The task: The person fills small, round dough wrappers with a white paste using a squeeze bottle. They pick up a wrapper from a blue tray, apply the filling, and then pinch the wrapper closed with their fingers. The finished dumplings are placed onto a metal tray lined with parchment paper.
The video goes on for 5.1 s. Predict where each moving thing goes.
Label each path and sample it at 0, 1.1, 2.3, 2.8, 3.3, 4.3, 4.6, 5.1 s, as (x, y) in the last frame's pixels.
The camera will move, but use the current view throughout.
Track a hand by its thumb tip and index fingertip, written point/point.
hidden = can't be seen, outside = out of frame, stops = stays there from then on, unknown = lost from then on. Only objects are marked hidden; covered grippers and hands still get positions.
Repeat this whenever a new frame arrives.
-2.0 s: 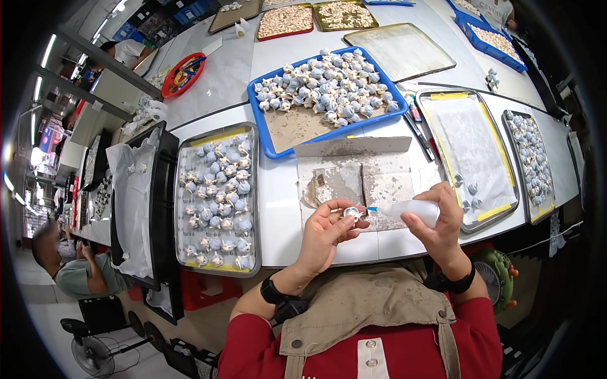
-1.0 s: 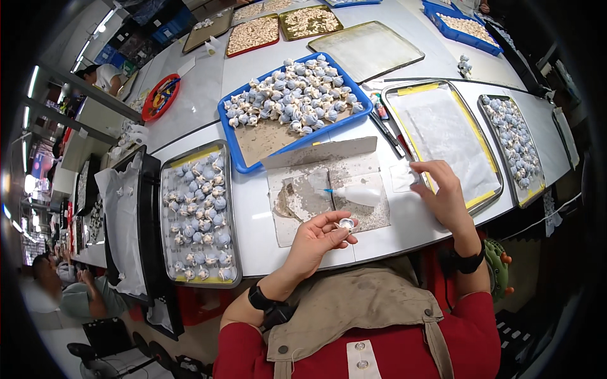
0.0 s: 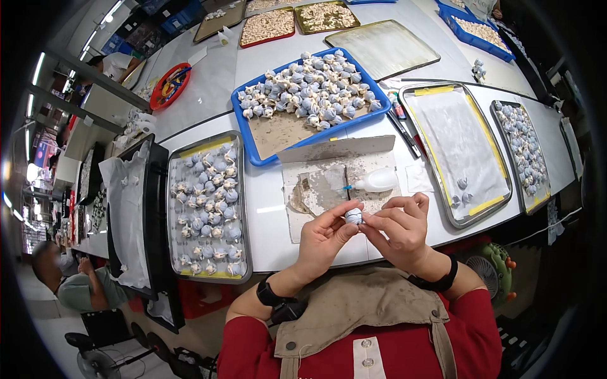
white squeeze bottle with blue nozzle: (377, 181) (377, 181) (377, 181) (381, 180) (397, 191) (395, 221) (396, 219) (386, 189)
small blue and white figurine: (353, 219) (363, 235) hidden hidden hidden hidden hidden hidden
small blue and white figurine: hidden hidden hidden (261, 123) (338, 214) (340, 216) (343, 216) (334, 217)
small pale blue cap piece: (354, 214) (378, 232) hidden hidden hidden hidden hidden hidden
left hand: (354, 227)/(357, 202) (363, 246)/(368, 219) (259, 129)/(252, 123) (268, 125)/(264, 122) (344, 223)/(342, 200) (347, 226)/(341, 205) (346, 224)/(341, 205) (335, 224)/(332, 205)
right hand: (364, 225)/(369, 219) (366, 246)/(356, 209) (385, 205)/(380, 200) (381, 183)/(383, 161) (392, 202)/(400, 187) (389, 224)/(406, 209) (388, 223)/(404, 208) (384, 191)/(394, 183)

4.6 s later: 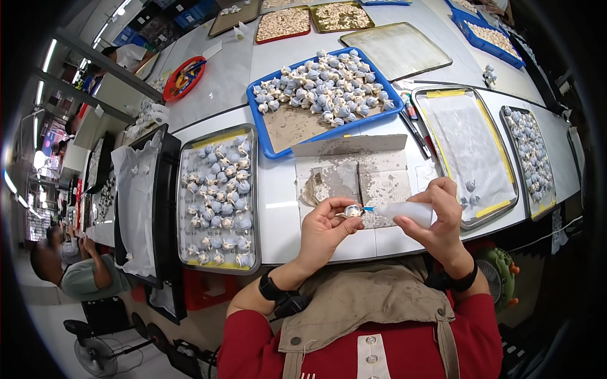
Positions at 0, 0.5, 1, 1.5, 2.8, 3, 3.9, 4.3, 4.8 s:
white squeeze bottle with blue nozzle: (407, 213) (396, 186) (391, 177) stops
small blue and white figurine: (353, 211) (344, 211) (365, 214) (370, 223) (368, 218) (371, 221) (357, 242) (238, 160) hidden
small pale blue cap piece: (470, 186) (470, 186) (470, 184) (382, 223) (372, 216) (373, 219) (356, 242) hidden hidden
left hand: (357, 219)/(352, 201) (345, 219)/(343, 200) (366, 223)/(366, 202) (376, 233)/(375, 208) (368, 229)/(373, 204) (367, 233)/(374, 208) (353, 251)/(357, 230) (247, 164)/(238, 154) (301, 120)/(305, 111)
right hand: (398, 219)/(414, 205) (394, 189)/(403, 182) (469, 188)/(477, 182) (386, 227)/(373, 208) (376, 220)/(381, 192) (371, 237)/(363, 197) (366, 247)/(354, 219) (388, 210)/(384, 201) (409, 214)/(406, 209)

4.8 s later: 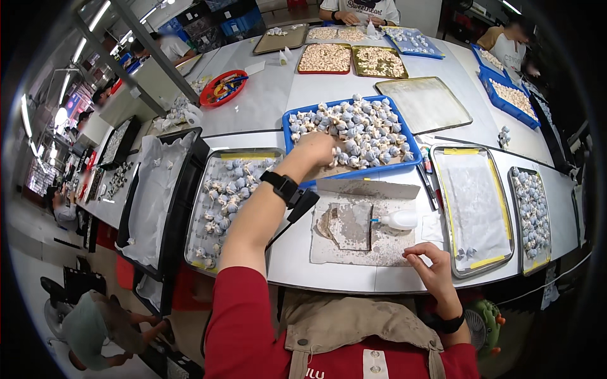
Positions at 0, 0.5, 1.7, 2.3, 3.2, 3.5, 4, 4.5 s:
white squeeze bottle with blue nozzle: (399, 221) (399, 221) (402, 231) (414, 258) (410, 254) (411, 249) (394, 231) (394, 231)
small blue and white figurine: hidden hidden (362, 242) (363, 245) (362, 246) (357, 244) (374, 254) (382, 255)
small pale blue cap piece: (461, 254) (461, 254) (461, 254) (461, 254) (461, 254) (461, 254) (445, 253) (424, 252)
left hand: (327, 155)/(331, 148) (334, 158)/(343, 141) (362, 247)/(365, 232) (367, 256)/(365, 235) (365, 253)/(363, 236) (359, 250)/(360, 234) (371, 261)/(377, 243) (382, 265)/(387, 246)
right hand: (410, 257)/(408, 252) (410, 252)/(409, 248) (399, 240)/(409, 225) (406, 263)/(421, 251) (401, 258)/(417, 248) (404, 251)/(417, 242) (444, 254)/(448, 238) (423, 262)/(425, 246)

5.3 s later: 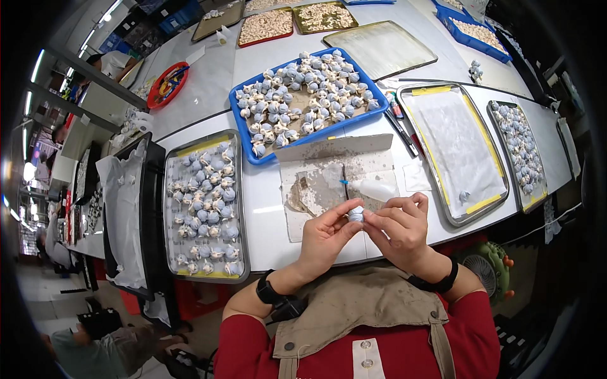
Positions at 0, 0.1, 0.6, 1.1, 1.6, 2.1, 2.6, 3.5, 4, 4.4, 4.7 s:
white squeeze bottle with blue nozzle: (376, 190) (376, 190) (376, 190) (376, 190) (376, 190) (376, 190) (376, 190) (394, 194) (396, 222) stops
small blue and white figurine: (356, 216) (356, 216) (361, 219) (369, 232) (362, 231) (222, 240) hidden hidden hidden hidden hidden
small pale blue cap piece: (357, 212) (357, 213) (366, 216) (377, 229) (361, 232) (216, 241) hidden hidden hidden hidden hidden
left hand: (357, 225)/(358, 201) (358, 226)/(359, 203) (359, 229)/(365, 205) (364, 242)/(372, 223) (358, 242)/(365, 225) (229, 240)/(223, 233) (263, 146)/(264, 140) (342, 221)/(345, 203) (348, 226)/(342, 206) (344, 228)/(339, 208) (342, 224)/(339, 207)
right hand: (366, 224)/(367, 215) (366, 224)/(368, 217) (369, 226)/(375, 200) (370, 243)/(366, 214) (361, 246)/(357, 219) (377, 213)/(371, 194) (391, 210)/(387, 201) (390, 201)/(397, 189) (386, 228)/(400, 211) stops

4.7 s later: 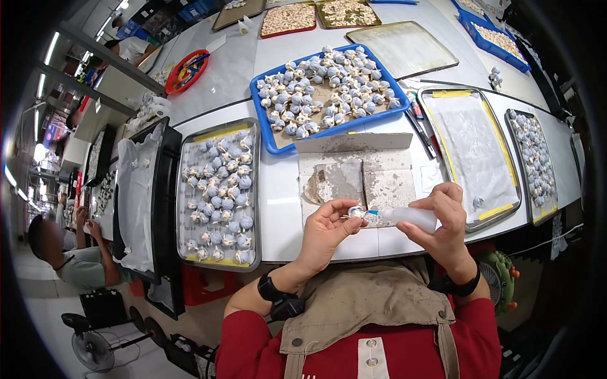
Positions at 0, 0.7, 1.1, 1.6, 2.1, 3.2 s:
white squeeze bottle with blue nozzle: (412, 219) (397, 186) stops
small blue and white figurine: (357, 213) (353, 221) (367, 223) (379, 212) (371, 212) (385, 225)
small pale blue cap piece: (477, 202) (477, 202) (478, 200) (407, 218) (372, 207) (389, 223)
left hand: (357, 220)/(355, 202) (348, 225)/(351, 206) (364, 229)/(369, 210) (378, 220)/(380, 196) (371, 218)/(373, 195) (380, 237)/(388, 210)
right hand: (404, 224)/(418, 209) (391, 189)/(400, 180) (468, 206)/(473, 192) (397, 230)/(411, 209) (380, 222)/(385, 208) (382, 238)/(377, 200)

